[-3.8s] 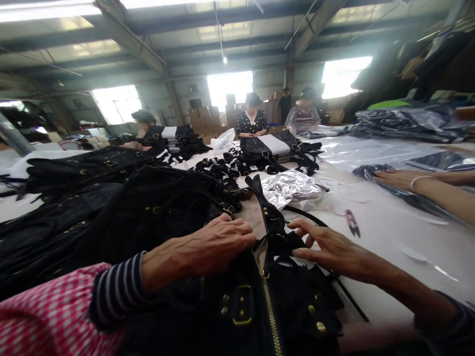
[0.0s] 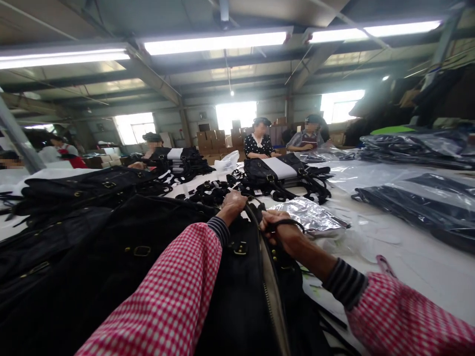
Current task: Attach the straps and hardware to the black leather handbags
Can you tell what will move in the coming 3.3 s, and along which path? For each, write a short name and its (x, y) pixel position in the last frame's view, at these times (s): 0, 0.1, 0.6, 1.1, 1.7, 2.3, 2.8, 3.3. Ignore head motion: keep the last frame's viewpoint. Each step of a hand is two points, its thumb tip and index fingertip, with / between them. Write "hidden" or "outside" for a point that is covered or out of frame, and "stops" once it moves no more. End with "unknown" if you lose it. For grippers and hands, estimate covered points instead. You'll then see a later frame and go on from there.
black handbag with gold zipper: (249, 287) (249, 292) (254, 332) outside outside outside outside outside
left hand: (248, 197)/(243, 198) (245, 201)/(240, 202) (253, 204)/(250, 194) (264, 283)/(271, 270) (268, 260)/(269, 248) (268, 253)/(268, 246) (267, 252)/(268, 243) (298, 349)/(279, 264)
right hand: (260, 208)/(266, 222) (261, 224)/(270, 242) (282, 260)/(288, 286) outside/(321, 338) outside (294, 305)/(290, 311) (286, 289)/(285, 292) (291, 301)/(285, 299)

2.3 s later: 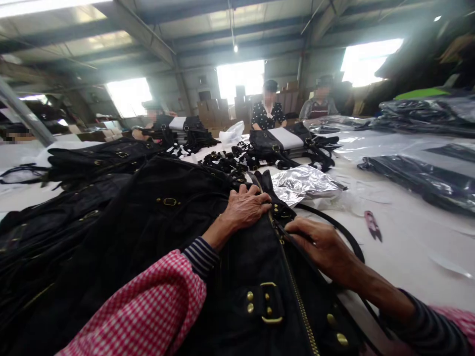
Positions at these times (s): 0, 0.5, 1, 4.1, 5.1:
black handbag with gold zipper: (256, 277) (257, 282) (261, 265) (246, 223) (246, 223)
black handbag with gold buckles: (148, 218) (148, 218) (148, 218) (140, 197) (152, 212)
left hand: (271, 207)/(270, 203) (270, 206)/(270, 200) (289, 260)/(279, 214) (89, 7)/(129, 40) unknown
right hand: (289, 236)/(285, 240) (283, 228)/(282, 231) (286, 236)/(282, 235) unknown

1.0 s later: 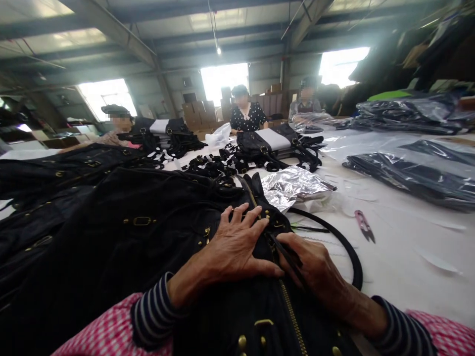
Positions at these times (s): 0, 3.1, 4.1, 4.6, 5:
black handbag with gold zipper: (252, 295) (233, 242) (233, 242) hidden hidden
black handbag with gold buckles: (119, 237) (93, 222) (116, 236) (138, 286) (179, 273)
left hand: (284, 277)/(271, 222) outside/(53, 10) unknown

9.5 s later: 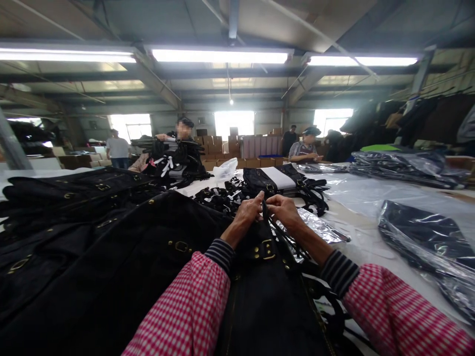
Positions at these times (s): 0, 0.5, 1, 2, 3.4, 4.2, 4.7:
black handbag with gold buckles: (260, 302) (264, 309) (246, 323) outside outside outside outside
left hand: (264, 191)/(261, 211) (252, 195)/(256, 209) (251, 199)/(250, 205) (189, 273)/(190, 266) outside/(318, 347) (248, 331)/(228, 328) (235, 294)/(222, 311)
right hand: (263, 206)/(266, 206) (267, 207)/(265, 211) (299, 303)/(300, 310) outside outside (267, 301)/(276, 309) (247, 266)/(245, 264)

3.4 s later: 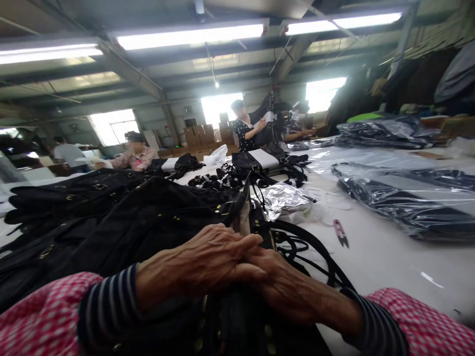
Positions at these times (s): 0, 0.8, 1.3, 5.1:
black handbag with gold buckles: (226, 297) (215, 297) (211, 298) hidden
left hand: (267, 280)/(262, 259) (219, 258)/(208, 261) (210, 239)/(204, 253) unknown
right hand: (241, 277)/(230, 290) (235, 243)/(242, 247) (226, 227)/(226, 227) (302, 197)/(306, 188)

